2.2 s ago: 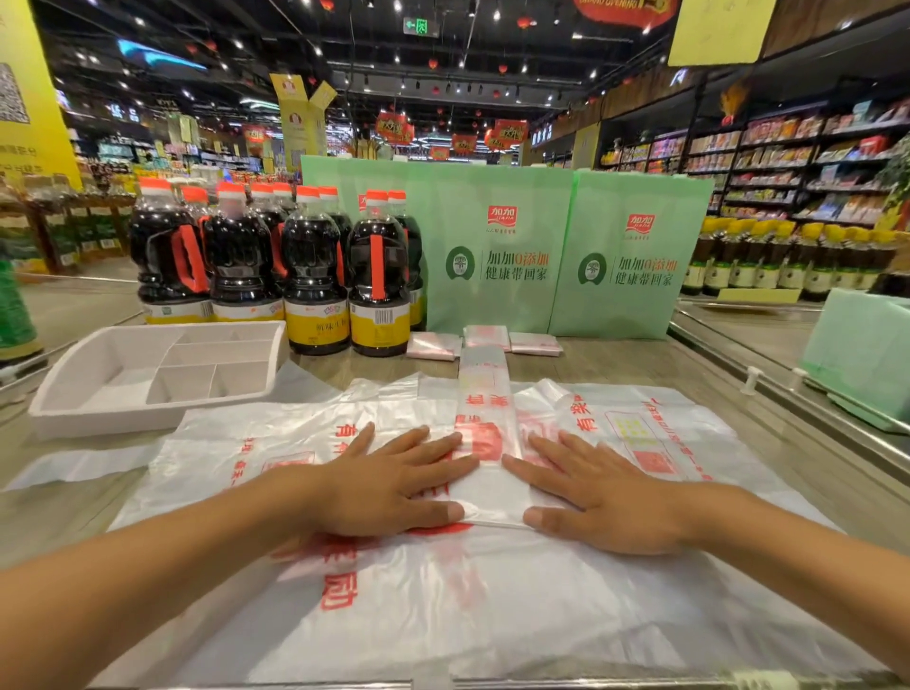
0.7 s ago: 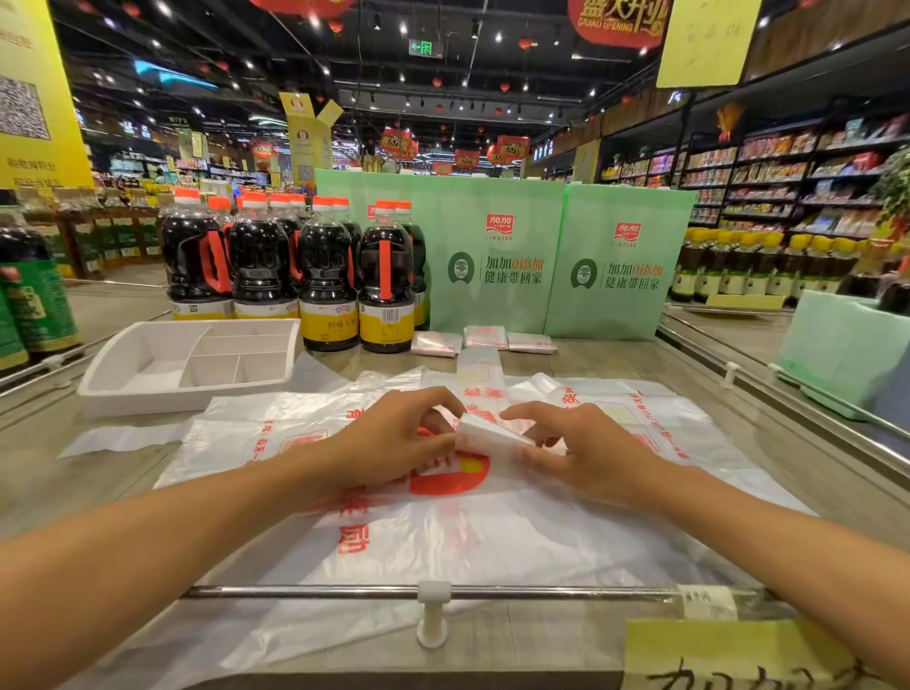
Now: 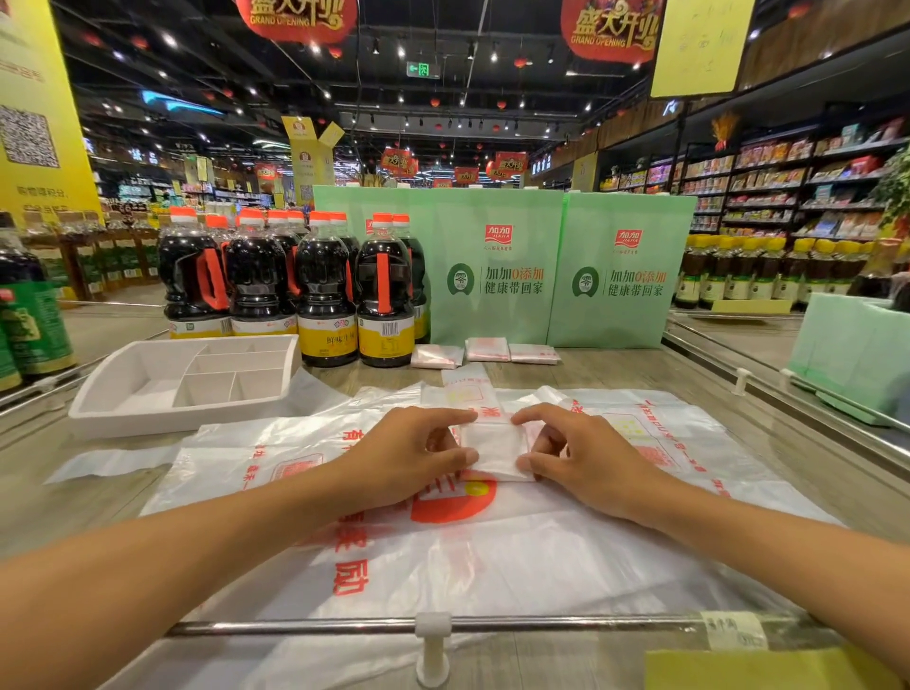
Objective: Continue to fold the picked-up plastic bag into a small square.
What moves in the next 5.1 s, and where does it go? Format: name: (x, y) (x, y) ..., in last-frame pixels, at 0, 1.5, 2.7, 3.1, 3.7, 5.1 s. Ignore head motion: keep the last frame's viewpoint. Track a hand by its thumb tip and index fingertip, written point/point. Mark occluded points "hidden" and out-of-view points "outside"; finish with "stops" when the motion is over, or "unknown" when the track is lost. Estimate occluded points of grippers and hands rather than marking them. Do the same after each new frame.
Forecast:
left hand: (474, 449)/(479, 410) (465, 468)/(472, 433) (468, 455)/(469, 415) (472, 456)/(470, 417) (473, 467)/(472, 422) (468, 442)/(469, 427)
right hand: (518, 460)/(510, 428) (517, 448)/(498, 423) (508, 444)/(499, 403) (509, 450)/(500, 410) (515, 457)/(496, 427) (505, 446)/(488, 419)

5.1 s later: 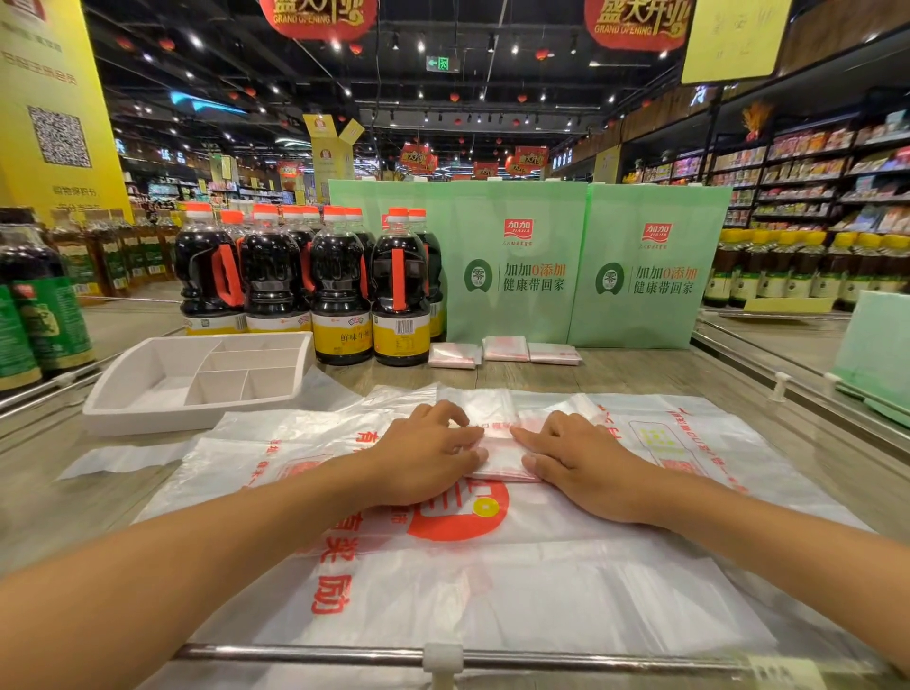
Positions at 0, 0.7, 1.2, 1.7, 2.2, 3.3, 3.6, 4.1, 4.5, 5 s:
folded white plastic bag with red print: (500, 448) (500, 450) (503, 443) (504, 452) (503, 469) (503, 444) (502, 456) (499, 458) (502, 459) (506, 460)
left hand: (484, 447)/(486, 430) (476, 473)/(484, 434) (470, 442)/(486, 422) (473, 445)/(487, 420) (479, 476)/(484, 445) (474, 441)/(492, 393) (478, 450)/(488, 428) (475, 441)/(484, 422) (479, 451)/(484, 422) (484, 455)/(491, 424)
right hand: (524, 452)/(506, 422) (535, 479)/(513, 439) (532, 438)/(513, 404) (533, 448)/(516, 422) (532, 469)/(515, 444) (531, 436)/(508, 399) (524, 452)/(506, 424) (523, 462)/(508, 435) (529, 465)/(512, 433) (525, 455)/(509, 431)

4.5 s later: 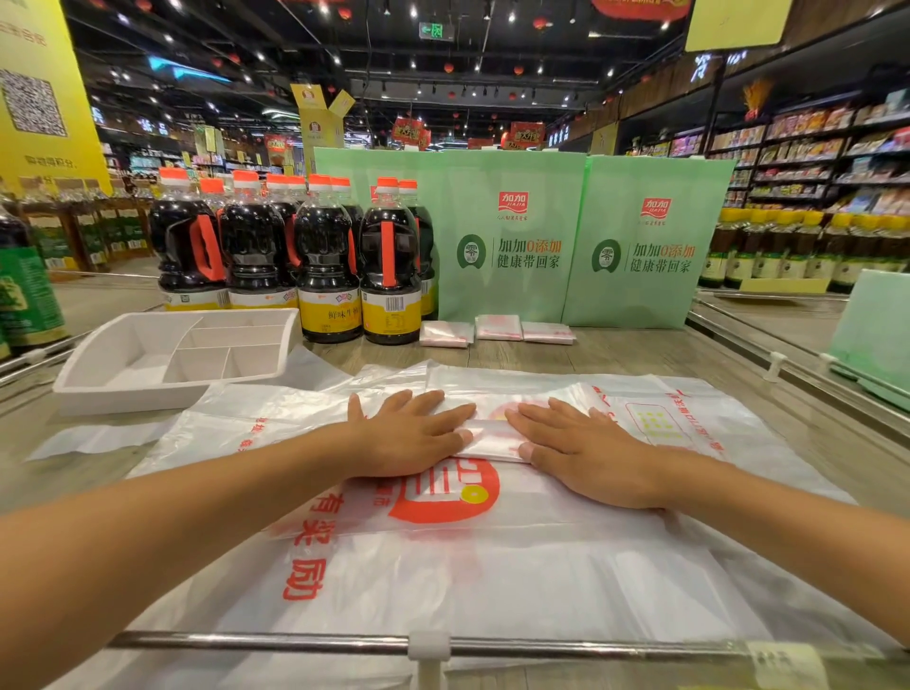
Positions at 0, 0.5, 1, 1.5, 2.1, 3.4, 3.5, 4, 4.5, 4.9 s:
folded white plastic bag with red print: (493, 440) (497, 441) (499, 443) (492, 439) (497, 424) (488, 341) (487, 341) (487, 338) (498, 341) (498, 341)
left hand: (469, 431)/(475, 402) (474, 436)/(482, 404) (478, 452)/(481, 408) (478, 451)/(476, 406) (493, 421)/(488, 406) (470, 448)/(478, 397) (469, 448)/(477, 399) (465, 407)/(472, 384) (457, 388)/(461, 354) (415, 571)/(445, 489)
right hand: (521, 446)/(504, 413) (517, 435)/(501, 411) (521, 442)/(511, 410) (523, 454)/(500, 419) (515, 431)/(509, 420) (486, 353)/(494, 338) (483, 354)/(493, 337) (490, 347)/(498, 322) (513, 374)/(513, 321) (554, 541)/(529, 457)

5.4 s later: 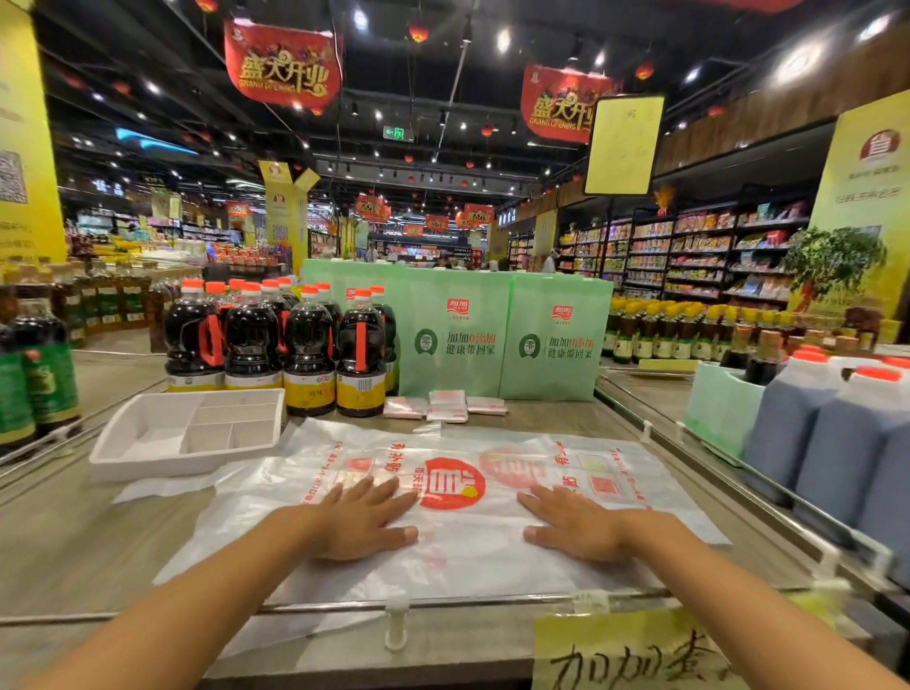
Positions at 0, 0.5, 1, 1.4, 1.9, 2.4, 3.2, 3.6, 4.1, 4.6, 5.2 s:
left hand: (419, 533)/(416, 489) (425, 519)/(426, 476) (405, 532)/(412, 491) (378, 548)/(385, 496) (364, 559)/(375, 498) (375, 552)/(391, 505) (351, 475)/(364, 455) (339, 485)/(353, 443) (353, 490)/(359, 461) (430, 496)/(437, 466) (413, 488)/(419, 473)
right hand: (522, 531)/(518, 490) (462, 507)/(452, 461) (492, 538)/(498, 495) (576, 539)/(581, 500) (607, 522)/(601, 482) (513, 549)/(497, 507) (561, 498)/(550, 477) (565, 498)/(559, 475) (522, 521)/(509, 484) (516, 527)/(513, 485) (461, 524)/(454, 477)

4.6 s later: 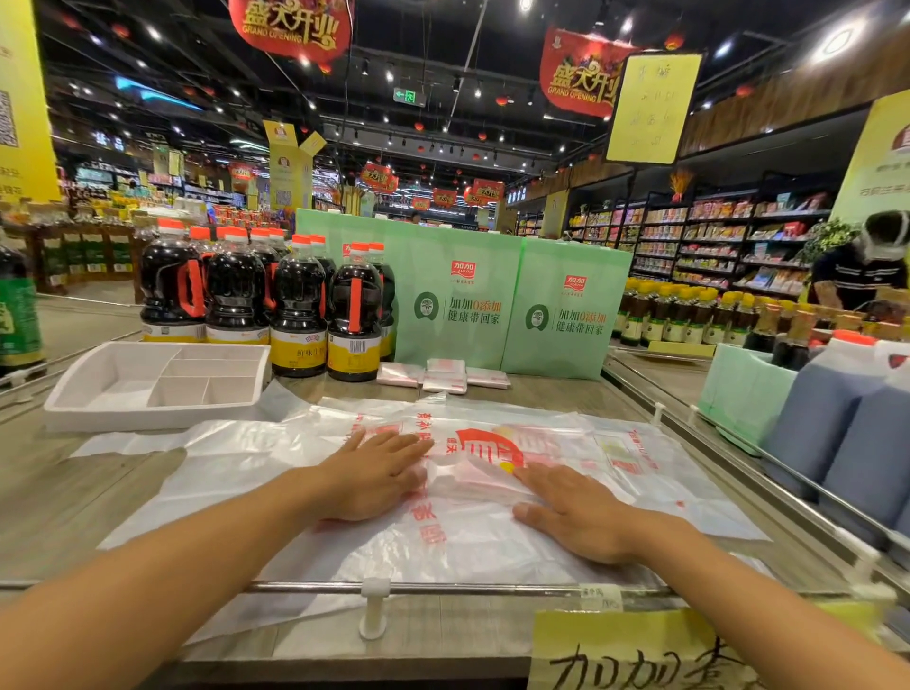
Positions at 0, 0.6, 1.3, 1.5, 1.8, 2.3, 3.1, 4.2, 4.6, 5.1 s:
white plastic bag with red logo: (458, 464) (435, 463) (448, 463) (453, 464) (458, 466) (458, 460) (463, 477) (462, 481) stops
left hand: (422, 468)/(431, 437) (403, 458)/(412, 443) (401, 476)/(412, 447) (392, 477)/(403, 447) (391, 467)/(400, 444) (418, 477)/(413, 445) (411, 474)/(416, 456) (425, 478)/(431, 455) (434, 481)/(434, 450) (411, 487)/(415, 448)
right hand: (516, 507)/(513, 462) (455, 501)/(450, 449) (489, 509)/(497, 465) (535, 513)/(539, 471) (558, 512)/(559, 469) (515, 506)/(505, 464) (559, 472)/(539, 451) (506, 492)/(498, 467) (505, 484)/(496, 456) (519, 495)/(513, 464)

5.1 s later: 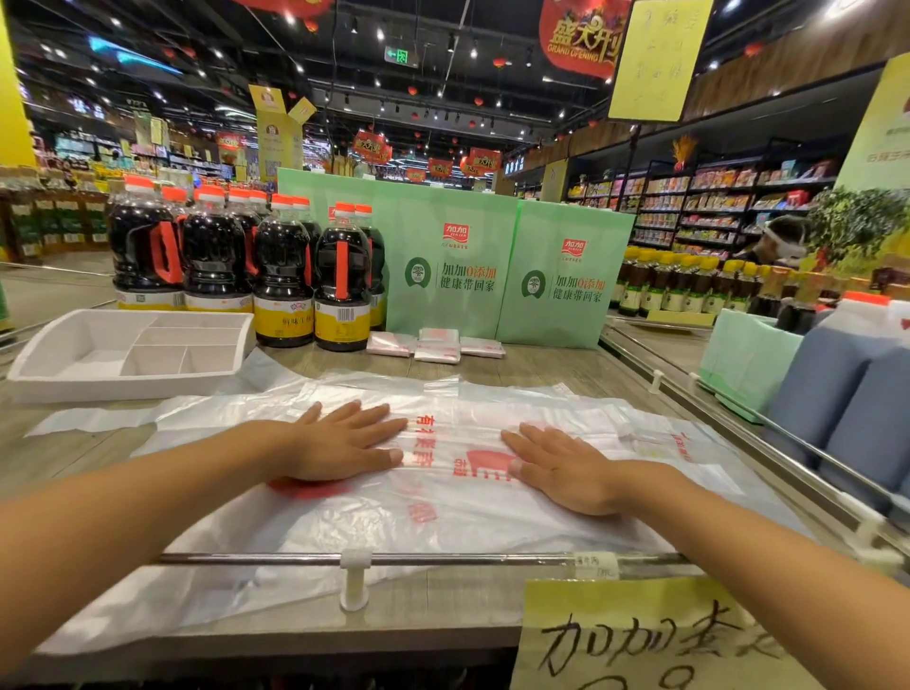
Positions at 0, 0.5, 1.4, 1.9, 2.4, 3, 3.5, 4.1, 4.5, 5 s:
white plastic bag with red logo: (452, 452) (458, 450) (463, 455) (464, 445) (448, 452) (456, 443) (456, 447) (458, 445) (454, 447) (481, 441)
left hand: (399, 455)/(405, 417) (348, 452)/(358, 408) (371, 443)/(388, 425) (356, 419)/(381, 387) (366, 447)/(362, 438) (437, 446)/(445, 420) (372, 442)/(368, 409) (352, 442)/(360, 409) (342, 444)/(348, 408) (415, 418)/(420, 383)
right hand: (512, 462)/(507, 432) (578, 471)/(574, 438) (581, 450)/(557, 433) (580, 440)/(569, 403) (495, 467)/(489, 440) (467, 453)/(467, 426) (551, 451)/(552, 424) (573, 456)/(570, 431) (582, 465)/(574, 430) (589, 427)/(578, 408)

